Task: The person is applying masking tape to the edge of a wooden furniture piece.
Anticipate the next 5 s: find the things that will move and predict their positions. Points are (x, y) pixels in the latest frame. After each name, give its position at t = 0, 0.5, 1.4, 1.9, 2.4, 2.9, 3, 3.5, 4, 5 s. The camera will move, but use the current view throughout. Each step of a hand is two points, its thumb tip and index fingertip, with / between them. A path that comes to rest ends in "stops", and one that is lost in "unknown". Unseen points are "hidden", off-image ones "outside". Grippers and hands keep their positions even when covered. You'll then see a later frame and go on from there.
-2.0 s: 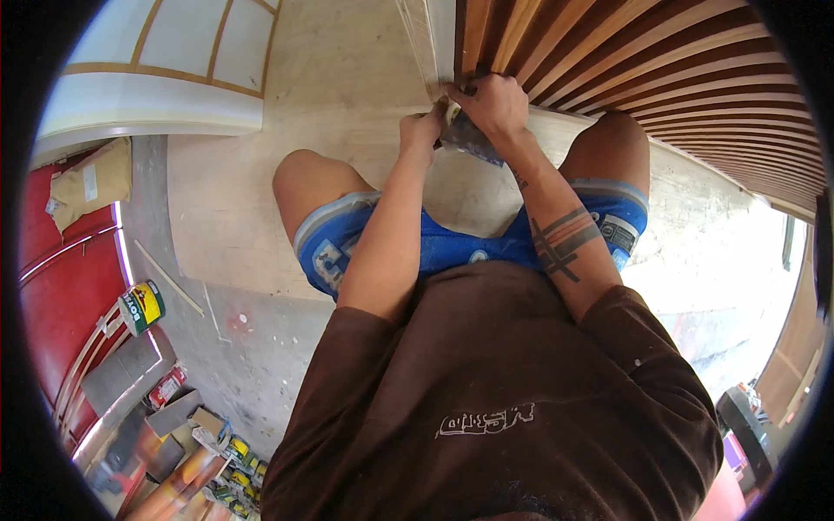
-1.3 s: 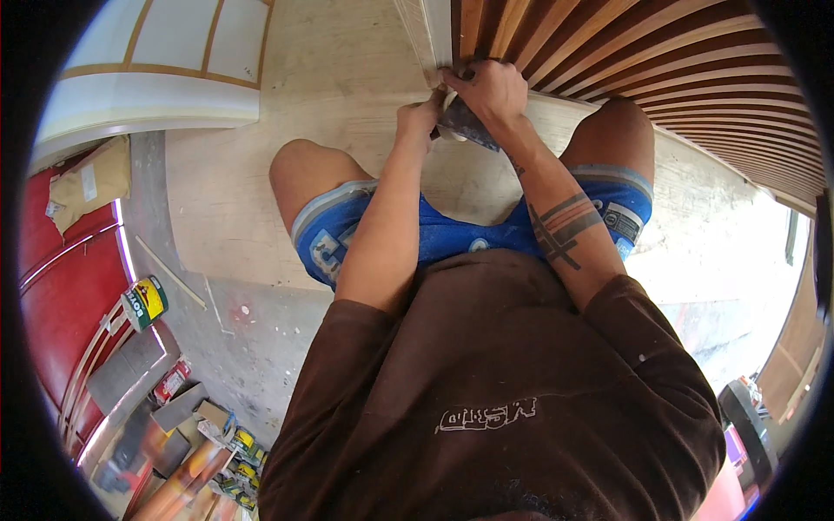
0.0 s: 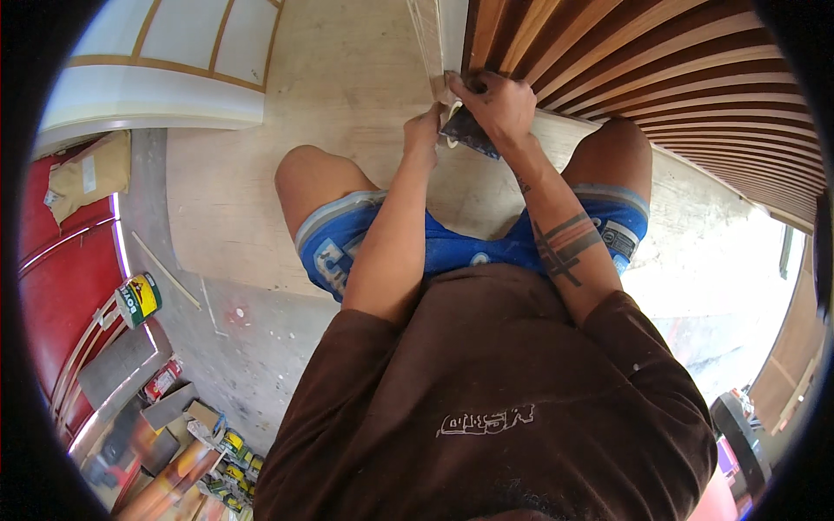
right hand: (451, 79)/(478, 82) (454, 93)/(477, 93) (455, 99)/(477, 96) (453, 98)/(476, 100) (456, 98)/(479, 101) (452, 98)/(475, 100) (452, 100)/(475, 101) (451, 98)/(475, 101) (452, 97)/(476, 101) (453, 88)/(478, 89)

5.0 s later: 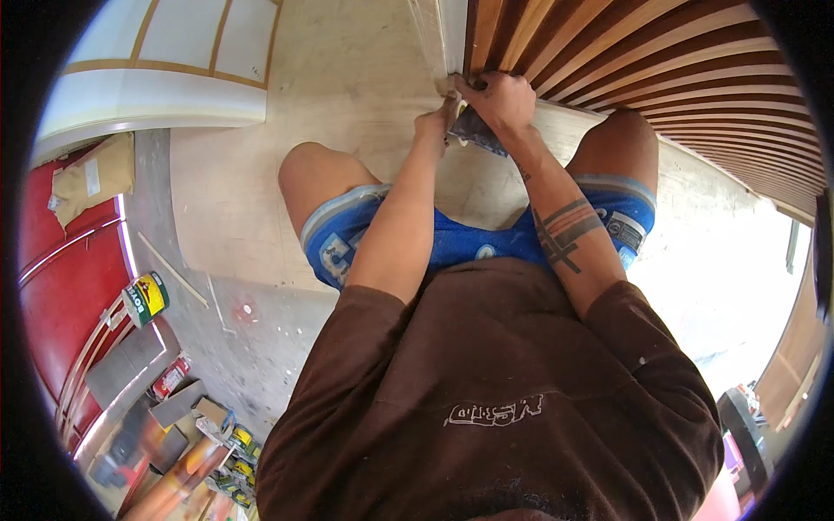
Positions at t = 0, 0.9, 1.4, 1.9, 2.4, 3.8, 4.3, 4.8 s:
roll of masking tape: (455, 120) (455, 116) (454, 115) (453, 115) (459, 118) (463, 119) (483, 114) (462, 106)
metal scraper blade: (478, 132) (481, 136) (478, 137) (475, 135) (505, 156) hidden hidden hidden
left hand: (457, 91)/(448, 111) (452, 96)/(452, 107) (453, 98)/(452, 112) (452, 100)/(452, 110) (454, 95)/(458, 107) stops
right hand: (455, 81)/(481, 81) (460, 90)/(481, 86) (458, 93)/(478, 91) (453, 93)/(479, 94) (478, 130)/(500, 118) (475, 92)/(474, 92) (486, 96)/(485, 95) (483, 95)/(485, 94)

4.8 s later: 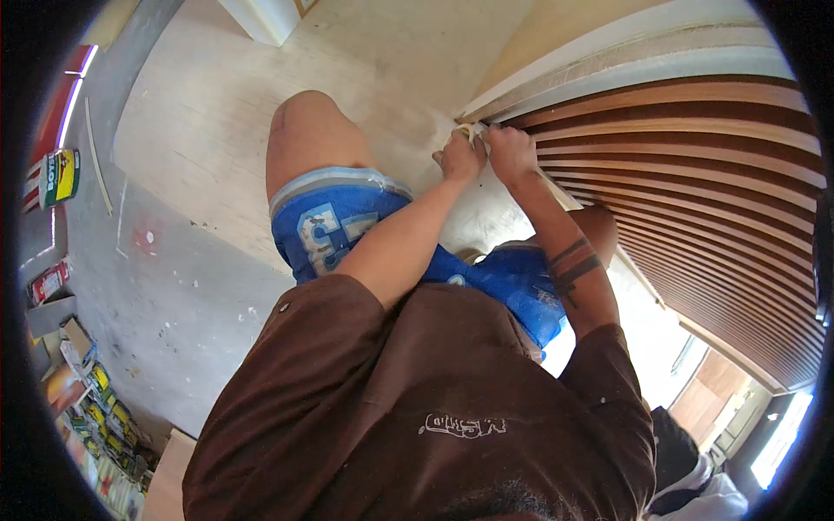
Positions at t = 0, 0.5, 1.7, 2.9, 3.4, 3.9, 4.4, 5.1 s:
roll of masking tape: (467, 137) (462, 135) (478, 238) (480, 201) (486, 191) (493, 180) (498, 166) (533, 197)
metal scraper blade: hidden hidden hidden (553, 106) hidden (560, 209) (537, 228) (525, 253)
left hand: (480, 135)/(464, 134) (479, 133)/(464, 132) (485, 219)/(472, 214) (484, 196)/(472, 185) (485, 193)/(468, 182) (496, 183)/(480, 175) (501, 172)/(490, 171) (544, 186)/(538, 187)
right hand: (495, 138)/(496, 139) (494, 138)/(498, 138) (493, 138)/(495, 139) (559, 105)/(575, 118) unknown

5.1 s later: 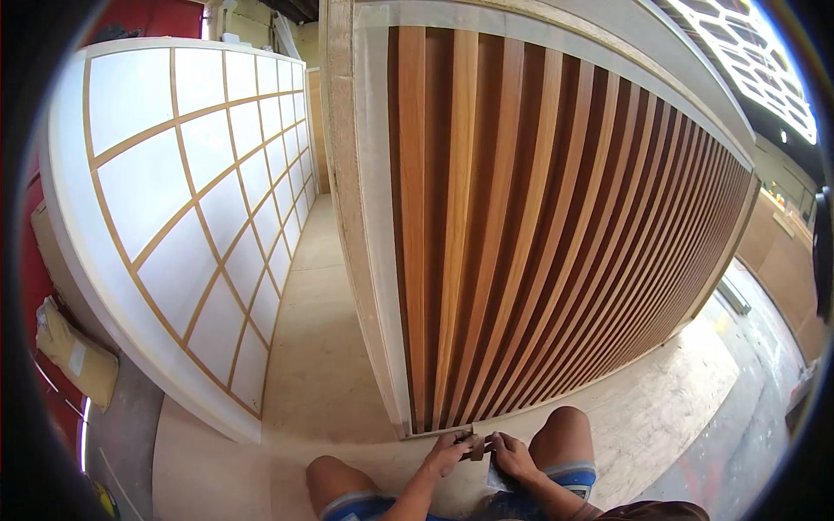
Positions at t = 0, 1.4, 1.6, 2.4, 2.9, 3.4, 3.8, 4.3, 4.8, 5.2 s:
roll of masking tape: (474, 445) (582, 433) (600, 416) (620, 379) (617, 370) (665, 366) (676, 361) (668, 352) (660, 356) (701, 318)
metal scraper blade: (502, 477) (583, 506) (603, 490) (625, 435) (627, 421) (670, 409) (692, 401) (691, 386) (677, 382) (702, 355)
left hand: (475, 433)/(477, 435) (513, 430)/(542, 438) (507, 417)/(526, 425) (609, 357)/(594, 363) (610, 350)/(596, 353) (658, 344)/(654, 343) (665, 338)/(668, 339) (660, 356)/(657, 351) (653, 352)/(654, 350) (701, 299)/(708, 298)
right hand: (491, 434)/(488, 439) (584, 471)/(586, 456) (598, 446)/(597, 432) (622, 407)/(618, 392) (620, 394)/(616, 384) (667, 387)/(667, 375) (683, 380)/(681, 370) (676, 371)/(674, 362) (663, 375)/(664, 365) (693, 342)/(696, 329)

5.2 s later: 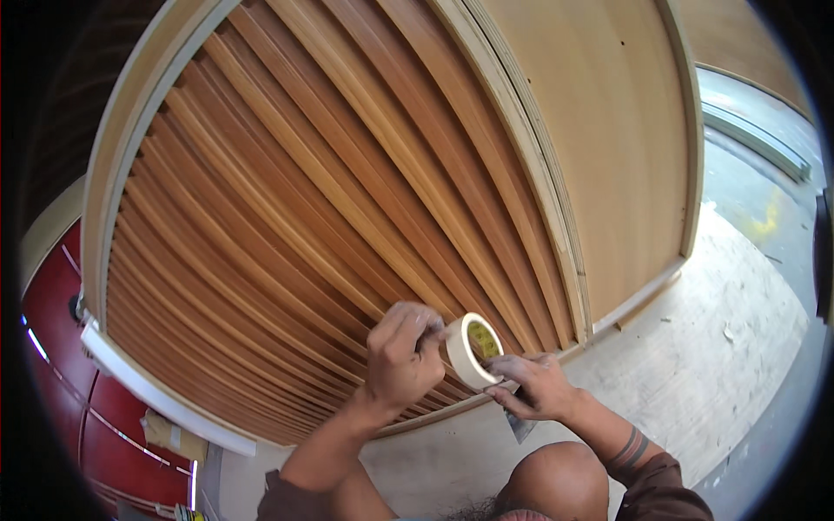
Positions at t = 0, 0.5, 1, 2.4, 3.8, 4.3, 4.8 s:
roll of masking tape: (477, 352) (504, 262) (507, 215) (489, 114) (524, 73) (522, 82) (518, 81)
metal scraper blade: (521, 421) (551, 377) (551, 348) (595, 230) (621, 210) (595, 222) (577, 222)
left hand: (434, 320)/(431, 322) (385, 107)/(383, 101) outside outside outside outside outside
right hand: (484, 393)/(489, 369) (505, 299)/(515, 291) (508, 244)/(514, 245) (504, 119)/(505, 139) (533, 78)/(538, 114) (529, 98)/(532, 115) (521, 98)/(526, 109)

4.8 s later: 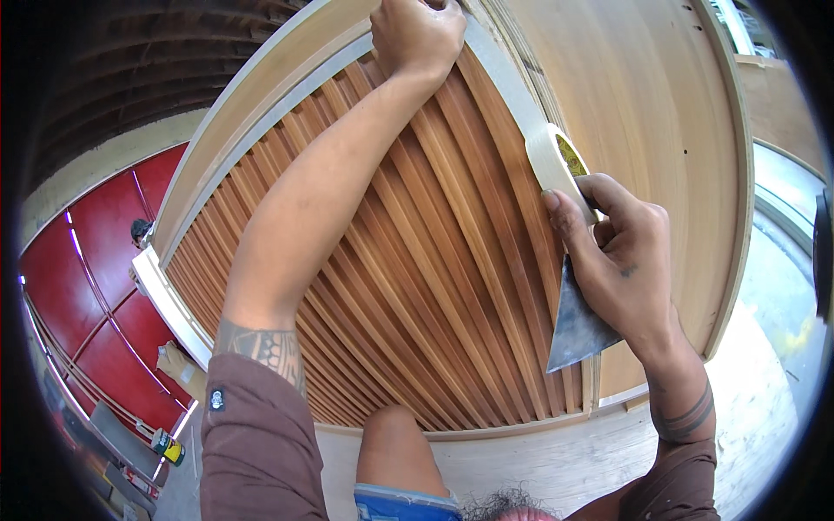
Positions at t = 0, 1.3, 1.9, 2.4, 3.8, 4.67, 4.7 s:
roll of masking tape: (562, 175) (565, 186) (555, 193) (555, 185) (547, 184) stops
left hand: outside (455, 2)/outside (455, 3)/outside (458, 4)/outside (455, 6)/outside (470, 38)/(442, 8) (471, 38)/(443, 7)
right hand: (558, 196)/(566, 202) (560, 207)/(567, 210) (553, 202)/(551, 219) (554, 202)/(554, 217) (551, 201)/(548, 209) stops

